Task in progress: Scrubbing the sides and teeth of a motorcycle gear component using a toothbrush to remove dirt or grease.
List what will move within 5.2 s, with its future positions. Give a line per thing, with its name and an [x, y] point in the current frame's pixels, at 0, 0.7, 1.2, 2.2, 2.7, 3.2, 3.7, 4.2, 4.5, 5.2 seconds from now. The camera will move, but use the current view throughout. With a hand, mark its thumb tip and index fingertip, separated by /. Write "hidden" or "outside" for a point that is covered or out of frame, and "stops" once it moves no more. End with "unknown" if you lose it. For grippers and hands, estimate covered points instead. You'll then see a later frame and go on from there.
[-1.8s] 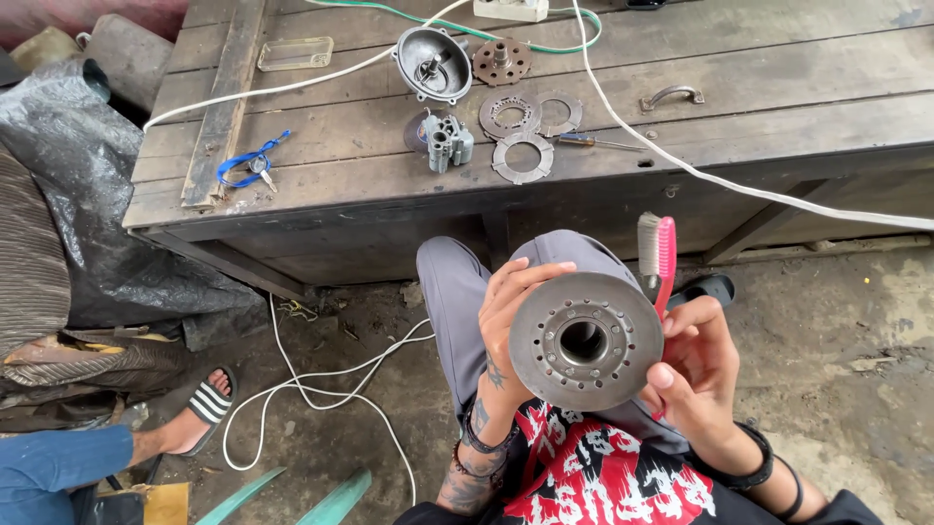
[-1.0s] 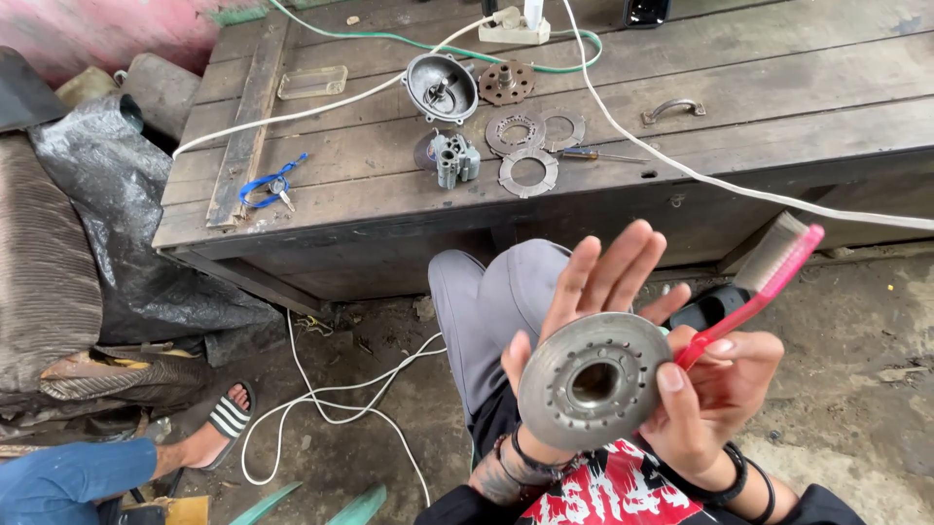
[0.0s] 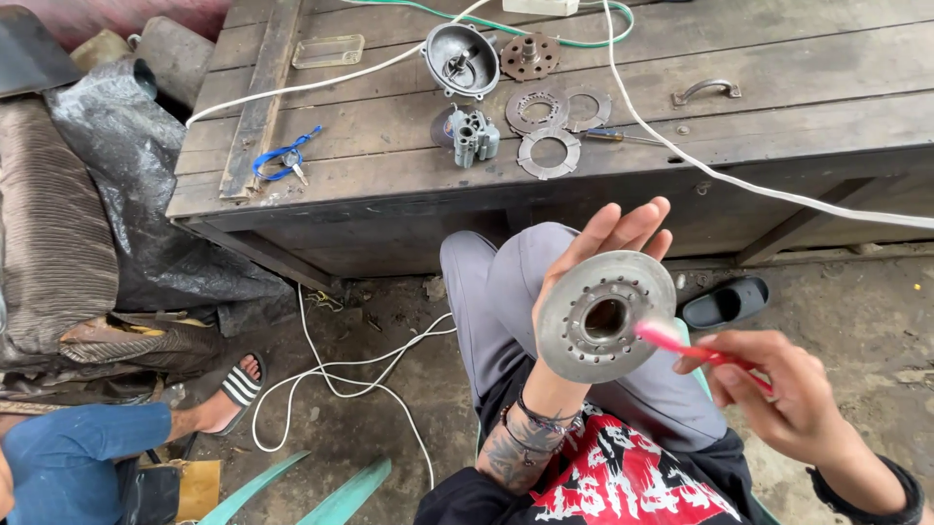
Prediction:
round metal gear with disc: [606, 316] [605, 326] [600, 319] [598, 326] [610, 327] [598, 332] [600, 331] [600, 333] [604, 329] [612, 337]
pink-red toothbrush: [705, 354] [679, 389] [681, 380] [708, 318] [722, 296] [698, 355] [728, 352] [771, 355] [710, 377] [755, 328]
left hand: [564, 269]/[612, 208] [567, 275]/[604, 219] [559, 281]/[592, 282] [598, 320]/[625, 271] [607, 315]/[633, 288] [601, 310]/[628, 292] [594, 303]/[623, 291] [588, 295]/[617, 290] [590, 286]/[618, 286] [597, 295]/[628, 295]
right hand: [729, 367]/[710, 342] [707, 395]/[684, 380] [717, 389]/[688, 367] [648, 356]/[679, 380] [748, 341]/[731, 295] [720, 363]/[717, 349] [745, 355]/[750, 344] [789, 366]/[774, 340] [721, 386]/[736, 379] [762, 345]/[767, 328]

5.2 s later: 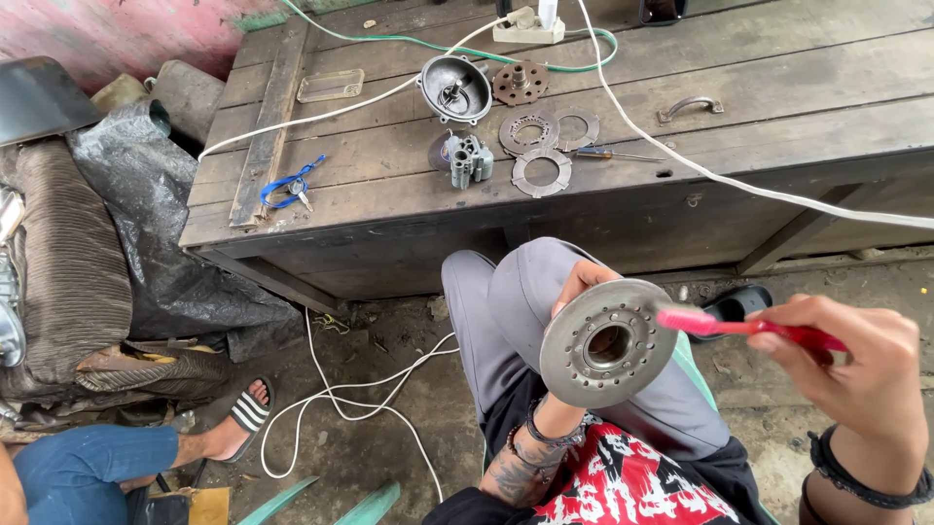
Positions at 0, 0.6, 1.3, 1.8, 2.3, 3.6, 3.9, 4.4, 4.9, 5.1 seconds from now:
round metal gear with disc: [609, 343] [640, 351] [649, 354] [664, 358] [665, 358] [655, 362] [649, 364] [642, 360] stops
pink-red toothbrush: [747, 328] [706, 341] [700, 365] [741, 351] [736, 330] [744, 316] [707, 339] [689, 353] [701, 341] [688, 368]
left hand: [591, 301]/[622, 301] [593, 317]/[643, 310] [603, 330]/[650, 309] [625, 329]/[667, 312] [630, 334]/[667, 321] [611, 337]/[655, 320] [601, 344]/[643, 318] [588, 340]/[632, 317] stops
right hand: [755, 344]/[760, 329] [719, 355]/[718, 346] [709, 369]/[722, 365] [754, 351]/[758, 325] [751, 335]/[744, 309] [754, 325]/[746, 307] [714, 354]/[726, 350] [694, 366]/[704, 358] [705, 354]/[715, 347] [688, 381]/[715, 374]

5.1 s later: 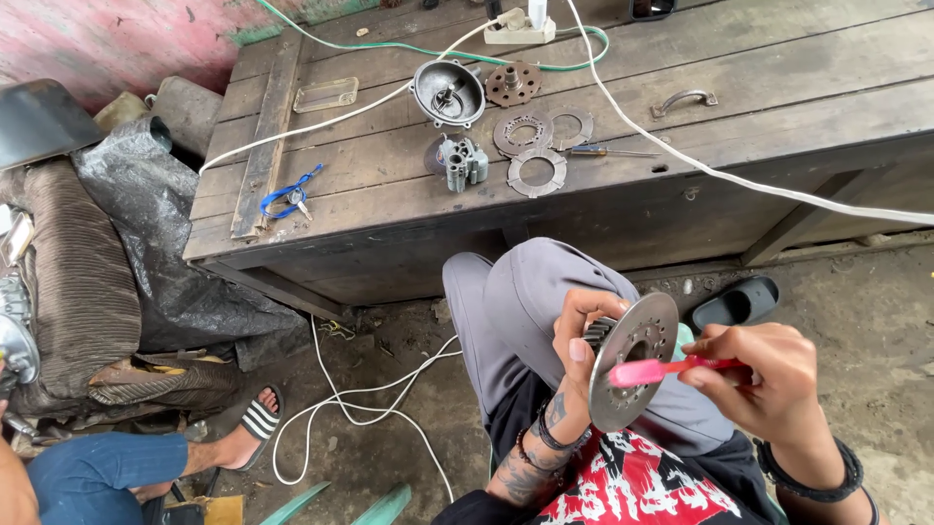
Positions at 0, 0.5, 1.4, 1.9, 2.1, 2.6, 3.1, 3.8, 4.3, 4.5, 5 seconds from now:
round metal gear with disc: [632, 359] [634, 360] [637, 360] [645, 355] [637, 356] [644, 352] [593, 335] [586, 340] [602, 350] [603, 349] [605, 360]
pink-red toothbrush: [682, 366] [693, 345] [709, 329] [692, 370] [710, 327] [713, 329] [675, 374] [735, 324] [686, 358] [751, 324] [734, 324]
left hand: [574, 345]/[623, 316] [581, 342]/[624, 313] [585, 341]/[629, 314] [596, 334]/[641, 312] [590, 331]/[632, 313] [596, 329]/[638, 315] [571, 317]/[614, 296] [558, 311]/[601, 292] [547, 324]/[591, 305] [547, 327]/[590, 306] [544, 345]/[594, 319]
right hand: [681, 379]/[709, 371] [694, 360]/[705, 347] [711, 349]/[728, 337] [691, 391]/[705, 362] [710, 342]/[734, 337] [710, 343]/[742, 346] [675, 385]/[704, 372] [731, 331]/[744, 311] [666, 402]/[684, 353] [734, 347]/[756, 315] [730, 345]/[743, 312]

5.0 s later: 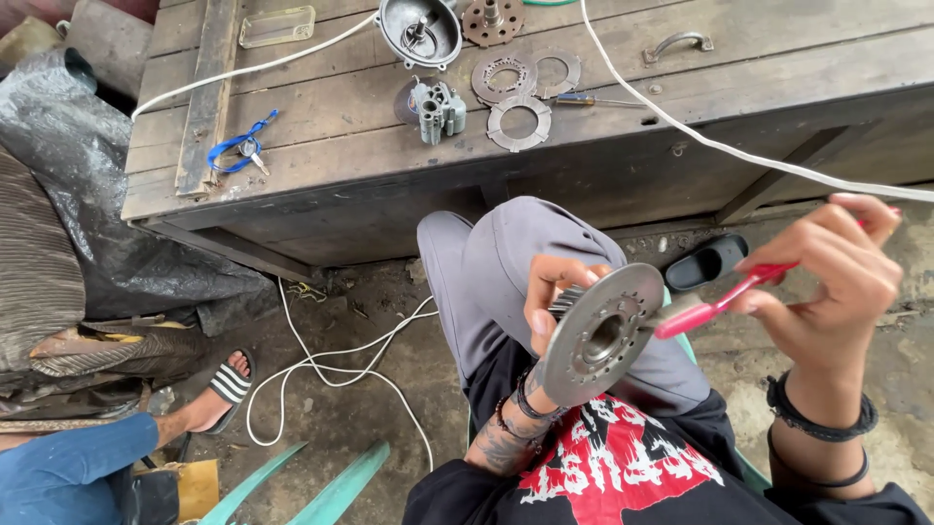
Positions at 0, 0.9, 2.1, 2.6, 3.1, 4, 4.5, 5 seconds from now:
round metal gear with disc: [601, 332] [638, 340] [658, 329] [621, 317] [661, 322] [676, 331] [639, 323] [646, 344]
pink-red toothbrush: [737, 292] [731, 291] [763, 285] [700, 312] [721, 314] [785, 269] [781, 275] [736, 283]
left hand: [535, 317]/[589, 287] [598, 319]/[643, 297] [630, 301]/[667, 285] [567, 294]/[620, 270] [628, 291]/[671, 284] [676, 304]/[652, 301] [641, 307]/[611, 280] [607, 328]/[622, 288]
right hand: [734, 316]/[744, 277] [746, 306]/[731, 273] [748, 311]/[759, 280] [677, 354]/[694, 307] [714, 349]/[720, 299] [765, 316]/[773, 270] [766, 338]/[765, 274] [732, 328]/[724, 282]

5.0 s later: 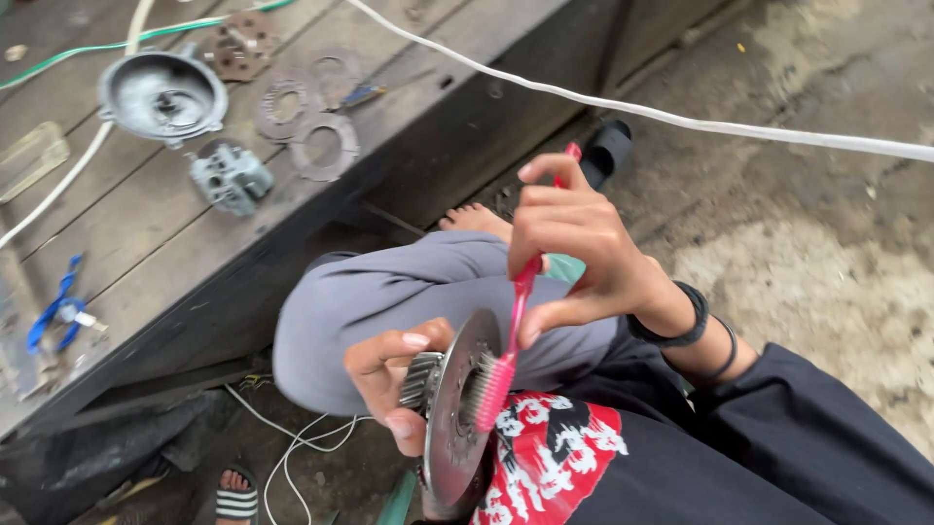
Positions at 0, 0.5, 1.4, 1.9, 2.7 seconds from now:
round metal gear with disc: [452, 404] [408, 433] [489, 359] stops
pink-red toothbrush: [522, 289] [496, 319] [588, 270] [574, 280] [582, 284]
left hand: [398, 417]/[416, 350] [332, 454]/[383, 371] [463, 384]/[442, 299] [451, 390]/[442, 307] [447, 394]/[458, 296]
right hand: [524, 347]/[521, 283] [495, 365]/[498, 302] [569, 282]/[572, 274] [558, 306]/[561, 277] [555, 302]/[579, 271]

